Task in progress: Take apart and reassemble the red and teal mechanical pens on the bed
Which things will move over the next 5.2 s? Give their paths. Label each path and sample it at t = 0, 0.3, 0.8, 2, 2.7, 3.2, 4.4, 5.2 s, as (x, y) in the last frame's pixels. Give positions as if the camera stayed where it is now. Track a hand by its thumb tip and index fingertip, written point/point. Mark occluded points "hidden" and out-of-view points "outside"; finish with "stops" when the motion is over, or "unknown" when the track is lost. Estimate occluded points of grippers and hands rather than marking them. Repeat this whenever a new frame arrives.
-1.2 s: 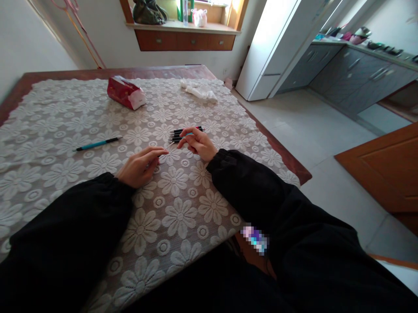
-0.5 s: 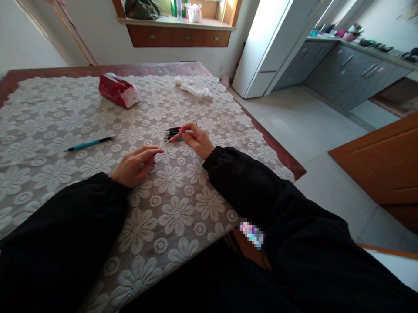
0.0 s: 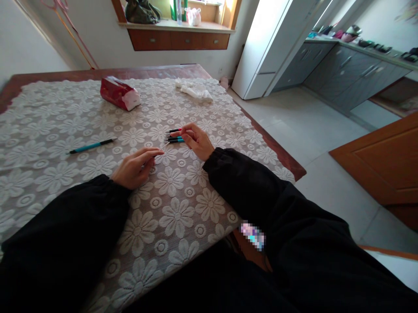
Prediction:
right hand: (179, 134)/(182, 136) (178, 137)/(182, 138) (177, 140)/(179, 140) (177, 140)/(182, 149) (178, 140)/(183, 147) (180, 139)/(179, 145) (174, 153)/(174, 152) (171, 157)/(169, 156)

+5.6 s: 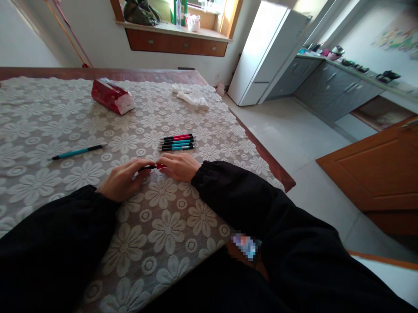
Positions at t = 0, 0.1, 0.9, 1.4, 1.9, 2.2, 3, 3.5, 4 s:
red mechanical pen: (157, 166) (158, 166) (166, 160) (166, 160) (166, 161) (166, 159) stops
left hand: (150, 172)/(155, 165) (149, 171)/(154, 165) (162, 165)/(164, 160) (160, 164)/(161, 157) (160, 163)/(164, 159) (161, 163)/(163, 159) (160, 162)/(162, 159) (158, 158)/(160, 157) (155, 157)/(151, 172)
right hand: (159, 169)/(158, 167) (159, 169)/(157, 165) (165, 162)/(167, 161) (166, 162)/(167, 157) (165, 163)/(166, 158) (164, 164)/(166, 158) (163, 162)/(166, 157) stops

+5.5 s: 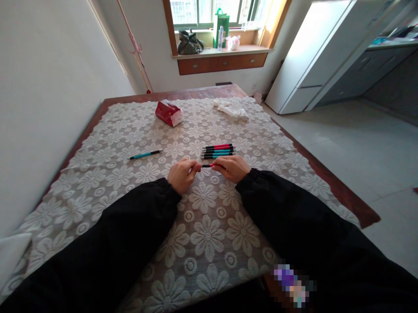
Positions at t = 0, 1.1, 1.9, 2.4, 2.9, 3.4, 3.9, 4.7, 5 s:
red mechanical pen: (213, 166) (217, 160) stops
teal mechanical pen: (144, 155) (155, 155) (211, 165) (212, 169) (212, 171) (210, 172) (210, 173) (211, 170) (214, 170)
black pen grip section: (155, 152) (159, 155) (197, 157) (202, 170) stops
left hand: (200, 165)/(198, 173) (156, 156)/(156, 155) (203, 158)/(195, 156) (204, 173)/(205, 169) (203, 171)/(205, 171) (203, 171)/(204, 174) (204, 175)/(203, 175) (206, 172)/(203, 172) (207, 174)/(206, 168)
right hand: (212, 167)/(213, 167) (230, 158)/(228, 157) (216, 170)/(215, 166) (214, 170)/(217, 172) (213, 172)/(218, 174) (211, 174)/(217, 174) (212, 173)/(216, 174) (212, 172)/(209, 169) (212, 172)/(210, 168)

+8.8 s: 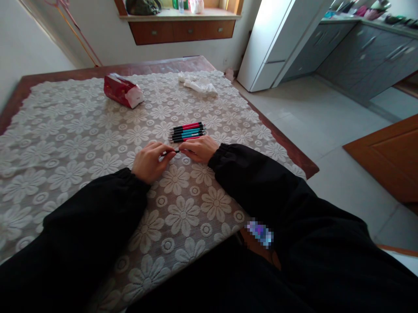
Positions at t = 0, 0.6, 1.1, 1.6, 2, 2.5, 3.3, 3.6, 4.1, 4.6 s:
left hand: (175, 154)/(174, 153) (175, 154)/(174, 152) (175, 156)/(172, 151) (168, 149)/(171, 152) (167, 146)/(166, 144) (175, 155)/(174, 151) (175, 157)/(175, 151) (171, 156)/(174, 151) (169, 154)/(171, 150) (169, 152)/(169, 148)

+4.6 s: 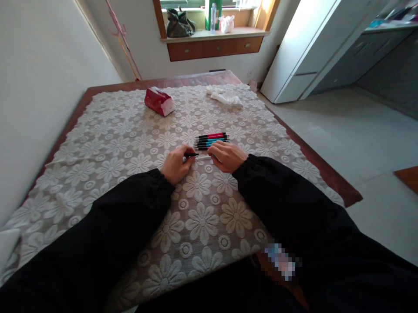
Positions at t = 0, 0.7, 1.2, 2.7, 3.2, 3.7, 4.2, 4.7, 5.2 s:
thin white pen refill: (204, 157) (200, 159) hidden (205, 144) (210, 151) (213, 149) (213, 151) (214, 152) (204, 150)
right hand: (213, 157)/(209, 157) (211, 161)/(206, 163) (212, 153)/(210, 155) (215, 146)/(208, 145) (211, 153)/(211, 150) (208, 156)/(210, 153) (207, 158)/(210, 154) (208, 158)/(214, 154) (210, 152)/(208, 154)

